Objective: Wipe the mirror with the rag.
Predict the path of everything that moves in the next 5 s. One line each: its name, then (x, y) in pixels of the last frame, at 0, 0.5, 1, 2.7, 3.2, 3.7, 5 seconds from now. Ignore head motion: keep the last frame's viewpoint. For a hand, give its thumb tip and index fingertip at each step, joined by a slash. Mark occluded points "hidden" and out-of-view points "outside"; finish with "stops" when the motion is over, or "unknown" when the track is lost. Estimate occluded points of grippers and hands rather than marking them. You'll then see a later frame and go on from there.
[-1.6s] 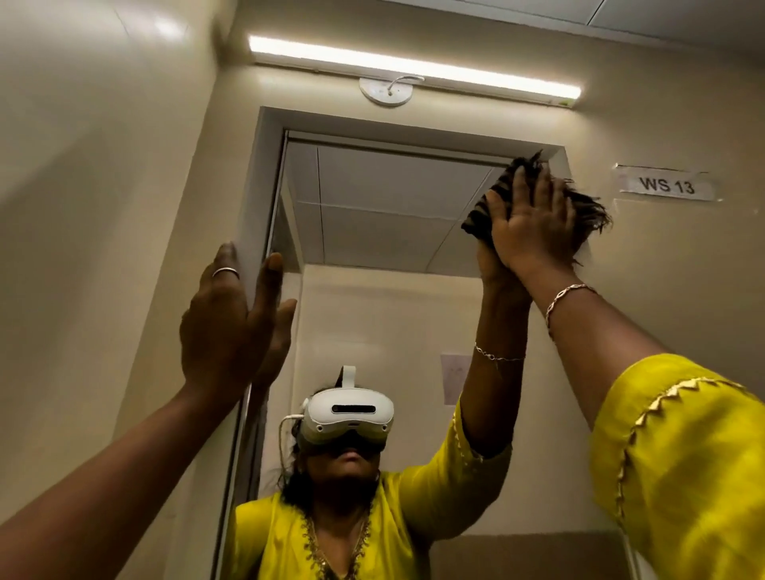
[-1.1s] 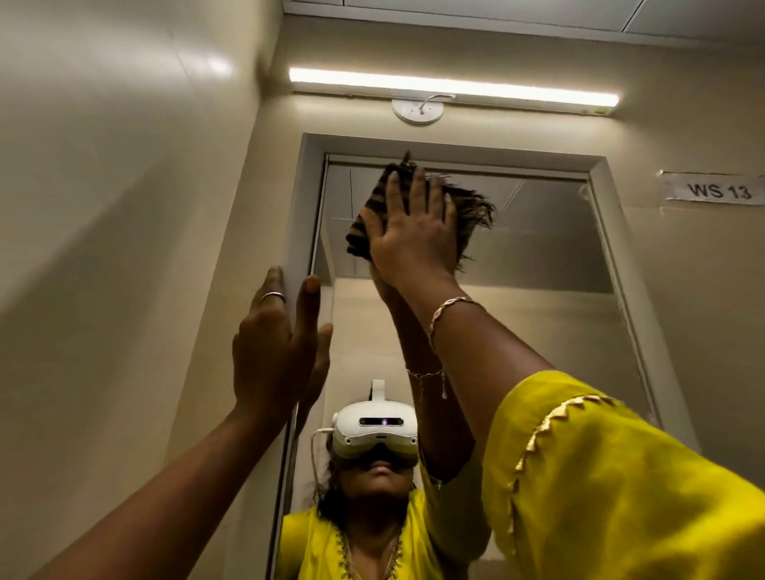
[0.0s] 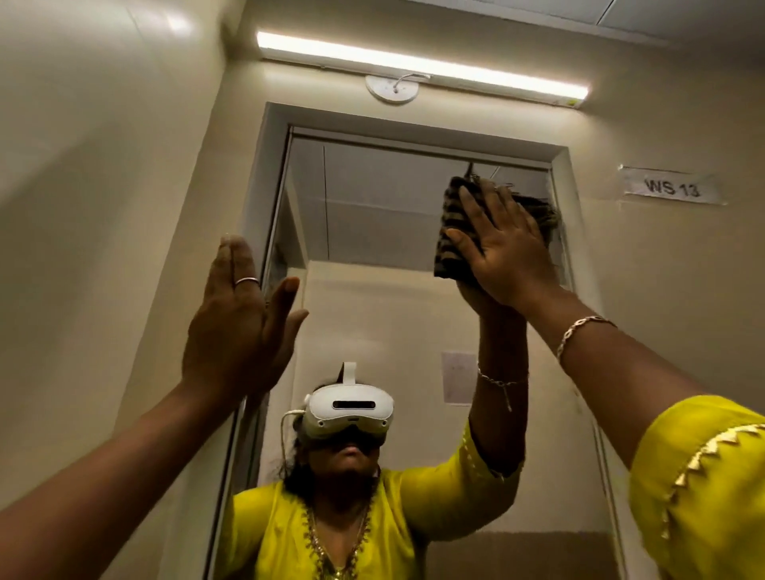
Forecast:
black and tan checked rag: (493, 230) (542, 246) (374, 231) (547, 279) (398, 273) (315, 262) (539, 315)
left hand: (305, 293)/(241, 235) (284, 281)/(238, 238) (275, 274)/(240, 245) unknown
right hand: (451, 231)/(461, 185) (500, 228)/(533, 197) (324, 221)/(355, 177) (503, 269)/(531, 227) (346, 267)/(375, 218) (256, 276)/(269, 216) (492, 303)/(523, 261)

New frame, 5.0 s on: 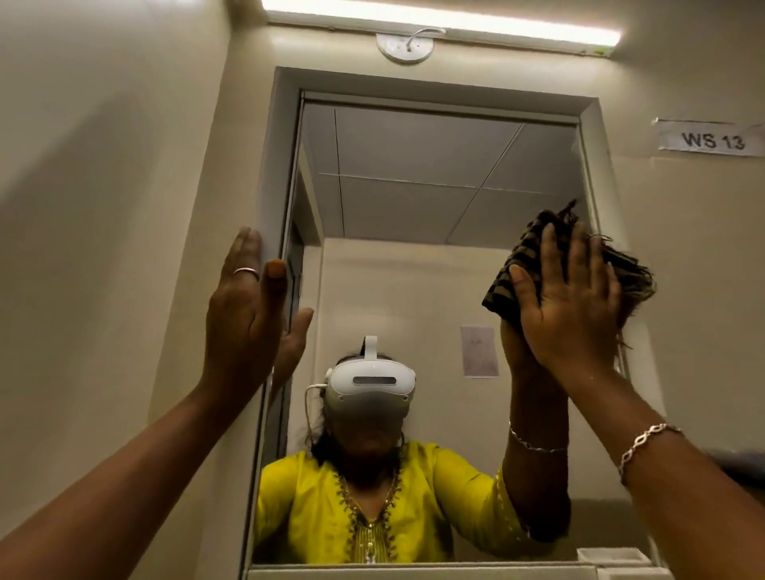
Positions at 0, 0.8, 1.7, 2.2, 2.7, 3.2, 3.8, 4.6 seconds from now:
black and tan checked rag: (568, 277) (338, 273) (577, 296) (569, 317) (379, 314) (340, 321) (503, 339) (588, 363)
left hand: (297, 268)/(261, 233) (282, 269)/(261, 231) (298, 271)/(262, 236) unknown
right hand: (518, 267)/(550, 223) (280, 284)/(291, 222) (531, 301)/(541, 246) (519, 306)/(555, 260) (317, 313)/(349, 255) (286, 336)/(297, 273) (451, 347)/(460, 286) (531, 354)/(565, 308)

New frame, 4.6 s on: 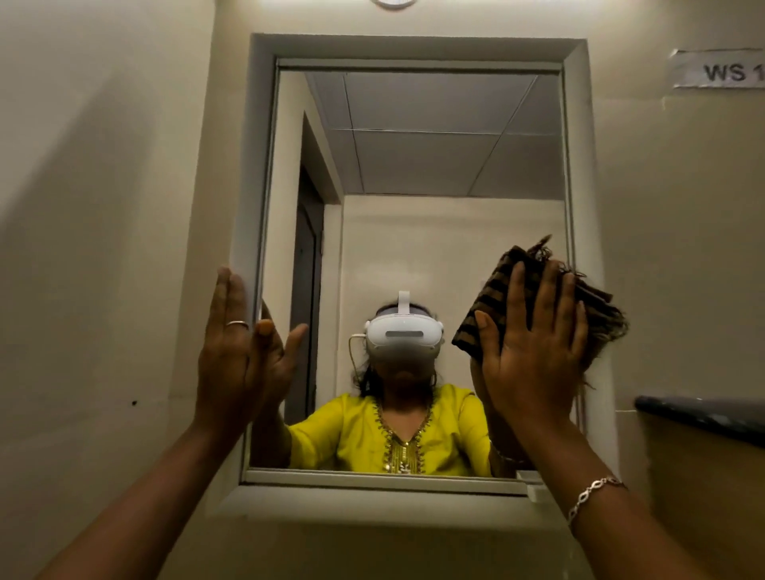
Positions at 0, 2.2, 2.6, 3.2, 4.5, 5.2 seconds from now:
black and tan checked rag: (538, 317) (551, 360) (435, 378) (312, 370) (561, 419) (374, 410)
right hand: (484, 309)/(525, 267) (495, 355)/(529, 308) (372, 384)/(405, 327) (262, 406)/(258, 341) (509, 435)/(522, 372) (327, 456)/(321, 384)

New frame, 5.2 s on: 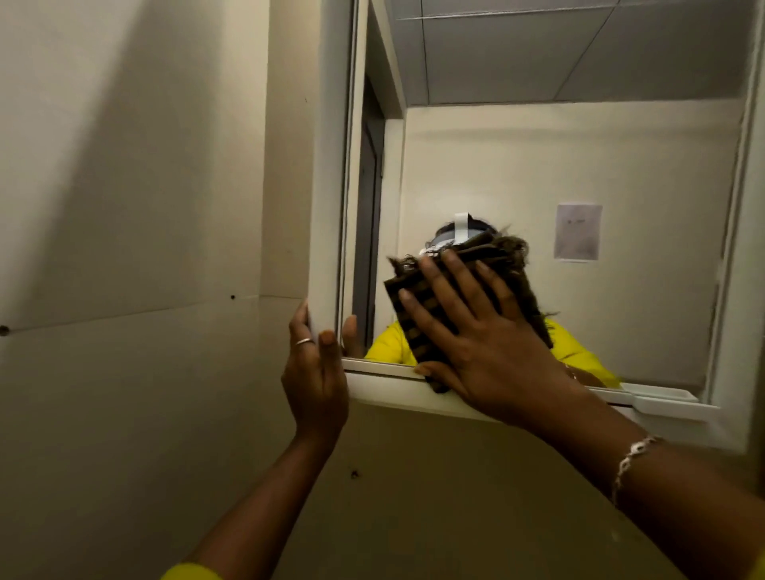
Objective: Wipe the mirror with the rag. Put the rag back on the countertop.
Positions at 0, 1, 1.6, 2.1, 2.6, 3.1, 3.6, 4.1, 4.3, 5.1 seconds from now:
black and tan checked rag: (466, 311) (585, 368) (763, 404) outside outside outside outside outside outside outside
left hand: (328, 325)/(306, 295) (377, 331)/(325, 290) (497, 364)/(450, 300) (732, 434)/(669, 324) outside outside outside outside outside outside
right hand: (417, 351)/(410, 283) (573, 413)/(508, 390) outside/(677, 372) outside outside outside outside outside outside outside

